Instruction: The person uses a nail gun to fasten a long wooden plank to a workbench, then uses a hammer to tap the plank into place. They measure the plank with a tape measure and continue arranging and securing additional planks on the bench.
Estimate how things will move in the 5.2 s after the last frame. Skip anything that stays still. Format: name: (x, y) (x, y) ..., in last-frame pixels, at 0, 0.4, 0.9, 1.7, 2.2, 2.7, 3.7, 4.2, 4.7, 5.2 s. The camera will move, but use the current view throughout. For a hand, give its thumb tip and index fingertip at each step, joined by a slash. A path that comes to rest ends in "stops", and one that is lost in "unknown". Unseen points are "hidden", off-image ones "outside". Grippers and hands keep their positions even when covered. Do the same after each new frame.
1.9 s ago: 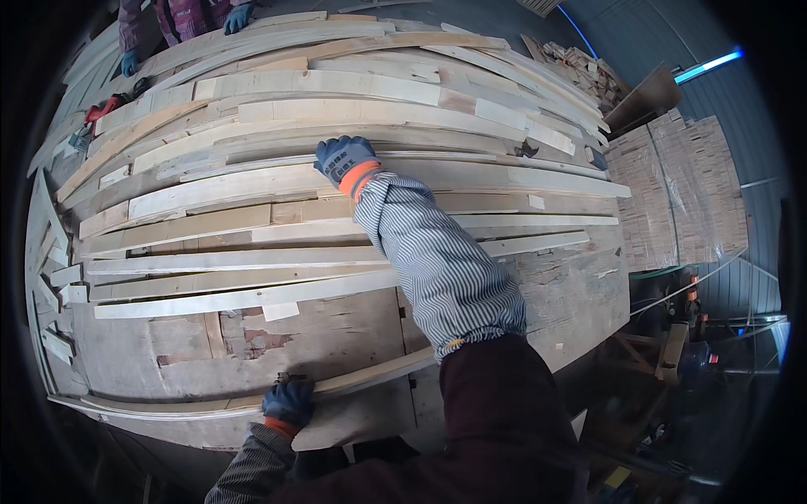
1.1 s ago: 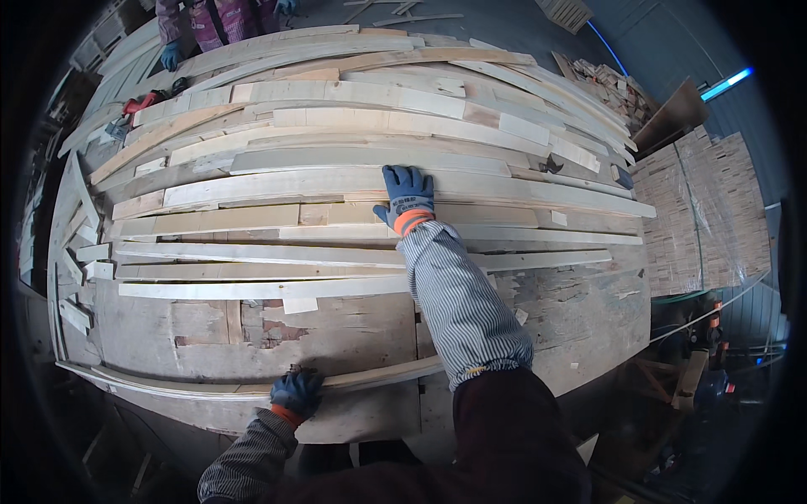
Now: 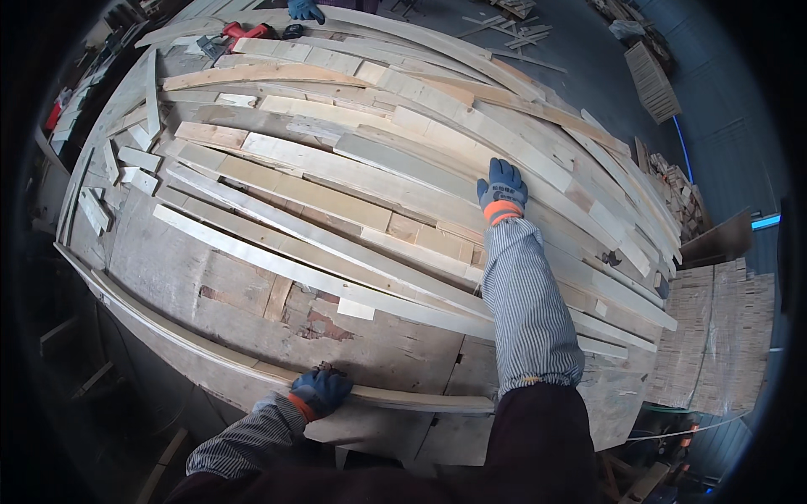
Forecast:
bundle of long wooden strips: (271, 373) (269, 378) (276, 377) (266, 369) (275, 369) (302, 380) (311, 380) (309, 379) (305, 377) (298, 373)
shorter wooden strip: (485, 161) (486, 163) (492, 182) (345, 348) (355, 345) (365, 368) (359, 377) (362, 375) (355, 375) (350, 372)
left hand: (341, 399)/(344, 387) (329, 407)/(336, 387) (328, 403)/(337, 384) (345, 395)/(349, 374) (337, 393)/(345, 370) (337, 389)/(349, 374) (336, 388)/(336, 362) (354, 407)/(359, 369) (375, 400)/(371, 376) (379, 395)/(372, 374)
right hand: (477, 183)/(492, 161) (478, 160)/(481, 149) (477, 179)/(477, 175) (409, 378)/(419, 349) (421, 365)/(426, 344) (390, 382)/(402, 371) (463, 392)/(483, 376) (433, 398)/(439, 380) stops

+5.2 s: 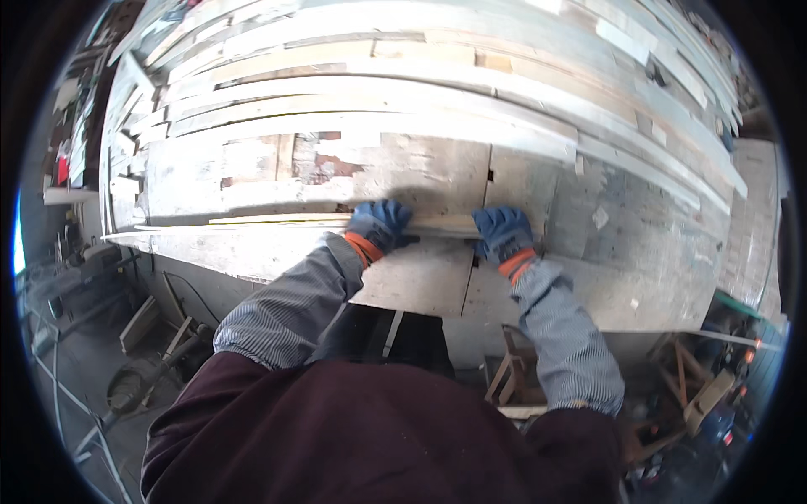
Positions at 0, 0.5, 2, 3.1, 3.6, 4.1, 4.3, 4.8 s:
bundle of long wooden strips: (322, 228) (282, 225) (292, 228) (283, 235) (275, 233) (312, 231) (300, 233) (286, 234)
shorter wooden strip: (378, 218) (356, 209) (446, 54) (427, 73) (410, 95) (410, 95) hidden hidden
long pale wooden strip: (375, 49) hidden hidden hidden (398, 55) (405, 69) (383, 75) (359, 194)
left hand: (414, 241)/(402, 217) (425, 237)/(414, 218) (425, 231)/(415, 223) (412, 240)/(410, 233) (414, 240)/(413, 232) (416, 247)/(409, 232) (422, 246)/(410, 229) (415, 233)/(413, 224)
right hand: (474, 243)/(476, 217) (478, 235)/(488, 215) (553, 109)/(555, 93) (433, 84)/(443, 54) (404, 74)/(416, 41) (397, 61)/(414, 55) (384, 72)/(402, 63) (401, 201)/(403, 183)

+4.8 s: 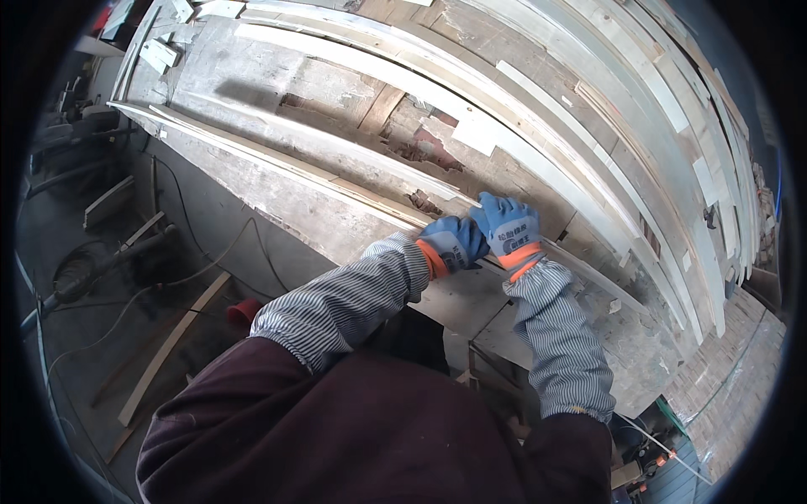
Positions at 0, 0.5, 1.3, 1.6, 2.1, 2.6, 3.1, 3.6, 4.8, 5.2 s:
bundle of long wooden strips: (334, 189) (359, 199) (382, 205) (396, 209) (333, 178) (392, 203) (407, 172) (397, 203) (385, 361) (436, 351)
long pale wooden strip: (422, 180) (453, 203) (433, 216) (447, 226) (381, 180) (420, 206) hidden hidden hidden hidden
left hand: (469, 247)/(471, 237) (472, 258)/(486, 240) (455, 256)/(470, 225) (472, 266)/(482, 239) (483, 242)/(496, 239) (468, 256)/(479, 232) (481, 218)/(493, 198) (496, 277)/(497, 230) (459, 393)/(468, 354) (476, 385)/(491, 358)
right hand: (476, 215)/(485, 199) (543, 251)/(545, 234) (539, 296)/(557, 271) (553, 285)/(573, 267) (585, 290)/(585, 284) (581, 287)/(576, 270) (563, 246)/(588, 230) (575, 312)/(588, 283) (520, 418)/(543, 378) (503, 395)/(516, 355)

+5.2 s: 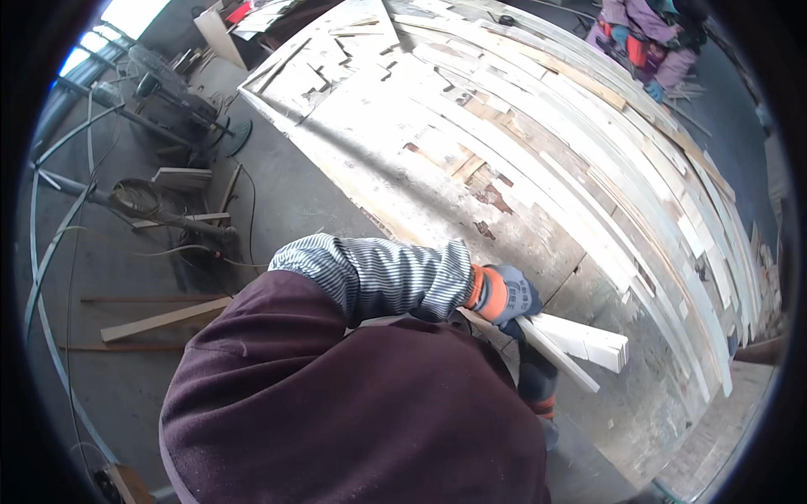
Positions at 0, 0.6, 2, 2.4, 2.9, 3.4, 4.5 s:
bundle of long wooden strips: (485, 309) (464, 265) (468, 194) (436, 120) (383, 177) (418, 271) (393, 146)
left hand: (514, 334)/(526, 314) (533, 317)/(534, 307) (512, 180)/(506, 140) (470, 150)/(457, 69) (333, 225)/(338, 170) (383, 277)/(397, 256) (374, 144)/(384, 136)
right hand: (532, 361)/(543, 329) (510, 322)/(520, 305) (579, 179)/(564, 162) (598, 142)/(559, 79) (568, 127)/(579, 115) (622, 319)/(621, 290) (505, 231)/(496, 221)

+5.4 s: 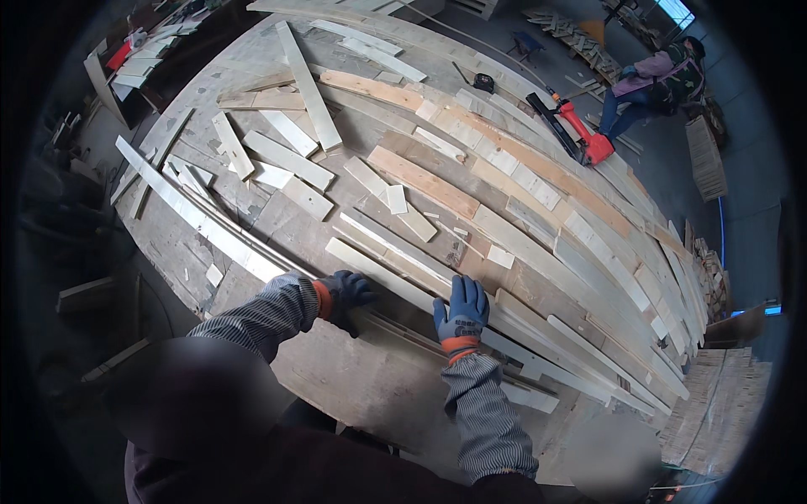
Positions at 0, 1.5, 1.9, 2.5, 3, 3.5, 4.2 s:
bundle of long wooden strips: (330, 296) (390, 324) (390, 324) (390, 324) (390, 324) (390, 324) (410, 339)
black tape measure with green blade: (483, 83) (507, 74) (412, 392) (485, 495) outside outside outside
left hand: (357, 327)/(378, 295) (382, 164)/(376, 141) (395, 228)/(404, 197) (493, 480)/(500, 484) outside outside (456, 392)/(477, 368)
right hand: (437, 303)/(456, 282) (502, 73)/(512, 65) (406, 401)/(428, 380) outside outside outside (496, 495)/(488, 495)

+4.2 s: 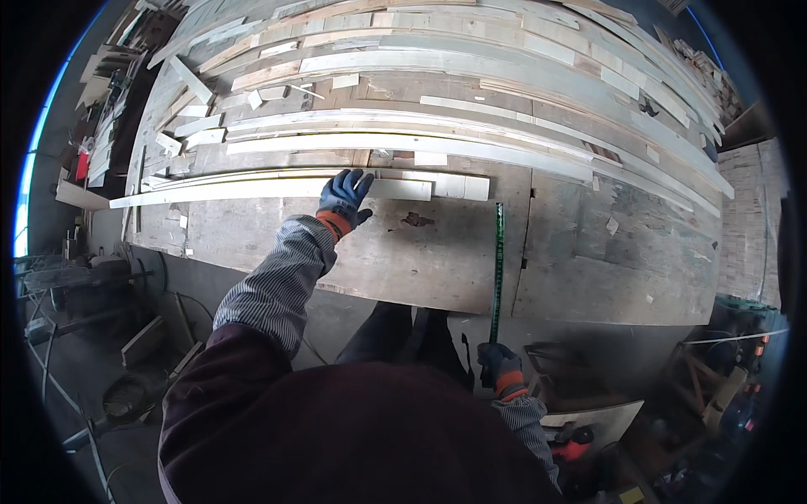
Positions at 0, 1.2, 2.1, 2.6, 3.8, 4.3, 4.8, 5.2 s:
bundle of long wooden strips: (309, 185) (329, 211) (326, 208) (326, 208) (332, 205) (339, 205) (340, 194) (341, 194)
black tape measure with green blade: (487, 368) (471, 340) (446, 359) (442, 356) (490, 246) (474, 241) (477, 314) (460, 324)
left hand: (367, 214)/(369, 179) (413, 233)/(411, 207) (416, 224)/(414, 201) (416, 228)/(415, 204) (422, 227)/(435, 197) (440, 226)/(446, 205) (451, 215)/(447, 194) (450, 216)/(456, 181)
right hand: (487, 344)/(481, 347) (474, 318)/(467, 318) (448, 341)/(441, 342) (445, 339)/(438, 340) (498, 216)/(491, 214) (494, 221)/(489, 218) (486, 284)/(475, 283) (468, 305)/(457, 308)

